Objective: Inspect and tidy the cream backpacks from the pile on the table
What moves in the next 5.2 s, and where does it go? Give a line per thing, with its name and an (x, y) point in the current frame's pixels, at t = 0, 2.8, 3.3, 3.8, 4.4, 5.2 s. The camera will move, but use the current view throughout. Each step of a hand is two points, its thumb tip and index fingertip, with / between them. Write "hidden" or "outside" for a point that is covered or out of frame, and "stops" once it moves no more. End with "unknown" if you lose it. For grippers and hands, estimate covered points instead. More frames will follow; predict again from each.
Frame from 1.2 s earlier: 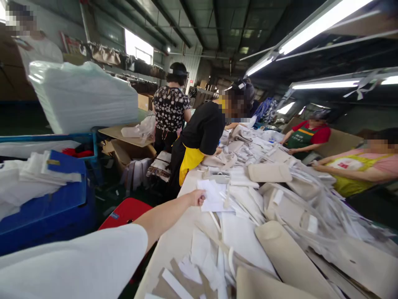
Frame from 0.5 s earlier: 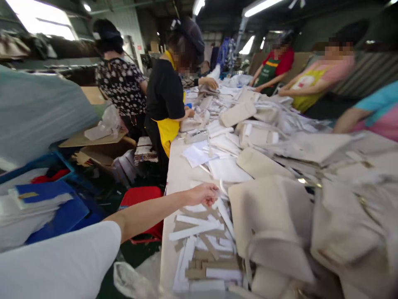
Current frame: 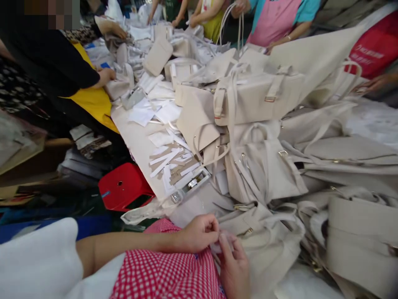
cream backpack with gold zipper: (258, 245) hidden (272, 265) (273, 263) (279, 267) (275, 261)
small white wrapping paper: (220, 235) hidden (245, 243) (247, 240) (248, 245) (242, 235)

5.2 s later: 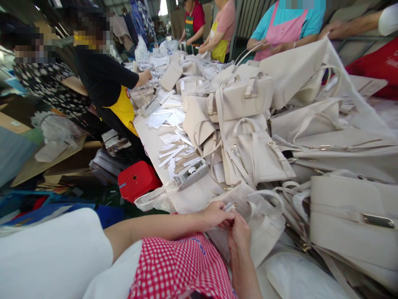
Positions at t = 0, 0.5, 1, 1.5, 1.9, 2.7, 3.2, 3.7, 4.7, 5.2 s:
cream backpack with gold zipper: (251, 223) (252, 222) (251, 221) (250, 223) (244, 219) (245, 224) (245, 227) (243, 225) (246, 222) (246, 221)
left hand: (236, 215)/(230, 215) (229, 211)/(230, 211) (225, 214)/(232, 217) (235, 208)/(229, 212) (237, 208)/(230, 209) (240, 210)/(230, 207) (240, 209)/(230, 208) (231, 210)/(229, 213) (230, 212)/(233, 213) (235, 212)/(229, 213)
right hand: (231, 209)/(230, 211) (229, 206)/(231, 211) (235, 204)/(231, 211) (232, 205)/(231, 211) (243, 236)/(237, 234) outside outside unknown

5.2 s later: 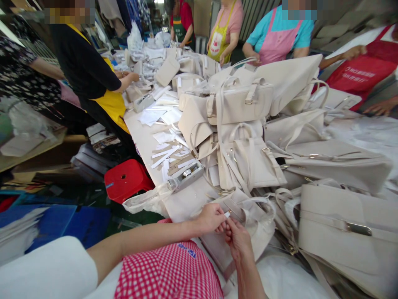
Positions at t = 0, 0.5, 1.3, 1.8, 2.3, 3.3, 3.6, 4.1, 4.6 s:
cream backpack with gold zipper: (241, 228) (240, 228) (230, 231) (242, 212) (263, 140) (247, 140) (250, 139) (235, 140) (235, 140)
cream backpack with flap and gold clasp: (351, 235) (351, 235) (351, 235) (351, 235) (351, 235) (351, 235) outside outside outside
small white wrapping paper: (226, 215) (227, 219) (218, 208) hidden hidden hidden hidden hidden hidden
left hand: (231, 218)/(225, 220) (230, 221)/(222, 216) (215, 204)/(213, 203) (212, 217)/(211, 216) (218, 130)/(219, 133) (221, 146)/(229, 142) (219, 149)/(225, 147) (217, 186)/(221, 190) (259, 153)/(274, 170)
right hand: (225, 216)/(227, 221) (231, 212)/(226, 216) (241, 230)/(241, 229) unknown

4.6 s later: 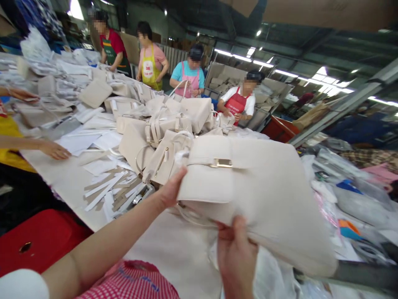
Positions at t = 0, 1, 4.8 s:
cream backpack with flap and gold clasp: (252, 191) (188, 253) (157, 240)
left hand: (187, 169)/(200, 177) (191, 210)/(189, 217) outside
right hand: (236, 216)/(238, 207) (189, 281)/(177, 272) (226, 275)/(229, 265)

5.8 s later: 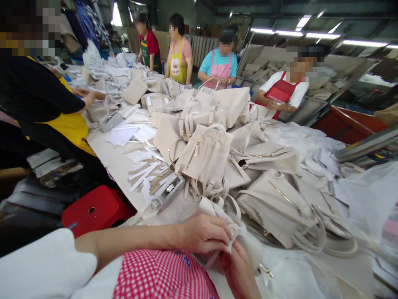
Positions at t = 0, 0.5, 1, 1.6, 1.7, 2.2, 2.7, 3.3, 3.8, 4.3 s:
left hand: (230, 253)/(226, 256) (227, 234)/(220, 225) (225, 248)/(217, 238) (223, 243)/(218, 238) (220, 242)/(215, 236) (221, 246)/(214, 236) (224, 253)/(218, 238) (225, 240)/(219, 241) (230, 236)/(223, 233) (233, 235)/(225, 233)
right hand: (223, 239)/(216, 230) (224, 240)/(223, 229) (225, 237)/(226, 226) (226, 243)/(227, 233) (224, 244)/(225, 233) (223, 246)/(223, 234) (219, 244)/(220, 235) (222, 244)/(223, 241) (210, 255)/(209, 243) (207, 255)/(201, 245)

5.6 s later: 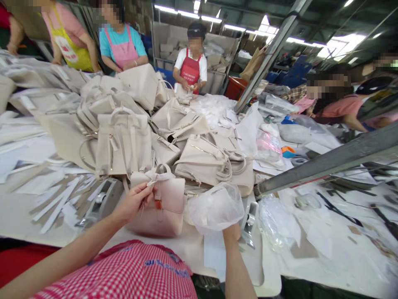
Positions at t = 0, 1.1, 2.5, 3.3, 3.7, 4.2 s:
cream backpack with flap and gold clasp: (157, 204) (156, 206) (147, 209) (144, 211) (141, 209) (145, 211)
white tissue sheet: (215, 252) (215, 252) (192, 250) (170, 228) (161, 219) (156, 212)
left hand: (153, 186)/(155, 192) (152, 196)/(154, 195) (141, 200)/(144, 206) (149, 205)/(150, 208) (141, 210)/(144, 214) (141, 212)/(142, 215)

